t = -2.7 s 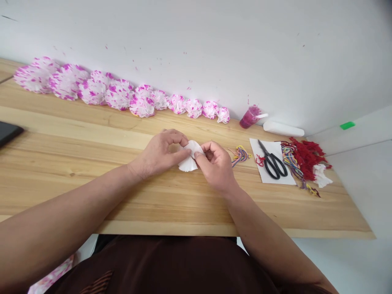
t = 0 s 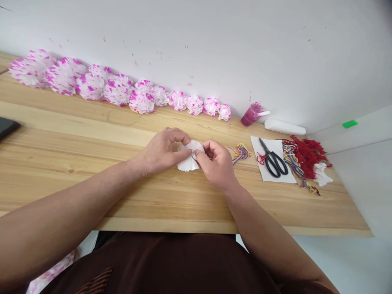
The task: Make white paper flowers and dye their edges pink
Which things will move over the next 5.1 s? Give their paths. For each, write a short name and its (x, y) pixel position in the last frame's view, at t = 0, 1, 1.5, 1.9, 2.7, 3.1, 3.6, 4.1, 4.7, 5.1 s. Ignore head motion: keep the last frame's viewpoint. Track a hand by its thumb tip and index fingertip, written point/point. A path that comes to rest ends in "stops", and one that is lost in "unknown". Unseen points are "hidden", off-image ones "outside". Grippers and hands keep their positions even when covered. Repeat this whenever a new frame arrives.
white pleated paper flower: (190, 156) (189, 155) (191, 153) (190, 153) (191, 153) (193, 153) (191, 153) (192, 153) (195, 151) (196, 145)
right hand: (194, 151)/(198, 155) (193, 151)/(197, 154) (195, 150)/(200, 153) (192, 152)/(197, 153) (193, 153)/(196, 154) (192, 153)/(196, 154) (194, 153)/(197, 154) (193, 151)/(196, 153) (194, 151)/(198, 151) (198, 148)/(203, 147)

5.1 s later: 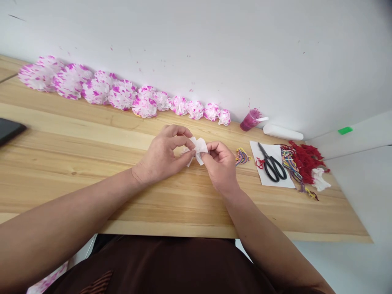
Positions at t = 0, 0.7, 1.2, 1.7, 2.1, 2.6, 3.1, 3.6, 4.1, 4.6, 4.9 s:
left hand: (192, 151)/(194, 151) (192, 147)/(193, 147) (191, 147)/(193, 149) (193, 150)/(194, 152) (194, 153)/(192, 155) stops
right hand: (199, 152)/(203, 151) (196, 153)/(200, 149) (196, 153)/(201, 152) (197, 150)/(199, 153) (198, 152)/(200, 157) (195, 153)/(199, 159) stops

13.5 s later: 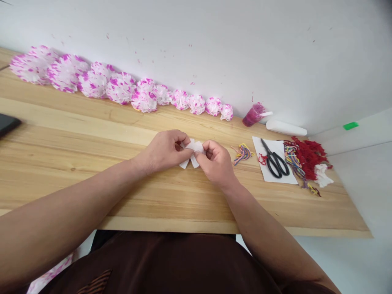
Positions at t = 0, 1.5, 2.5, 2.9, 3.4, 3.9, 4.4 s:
right hand: (194, 154)/(200, 155) (196, 147)/(200, 150) (195, 149)/(200, 147) (196, 150)/(201, 152) (197, 148)/(201, 151) (197, 148)/(202, 146) (196, 150)/(200, 152)

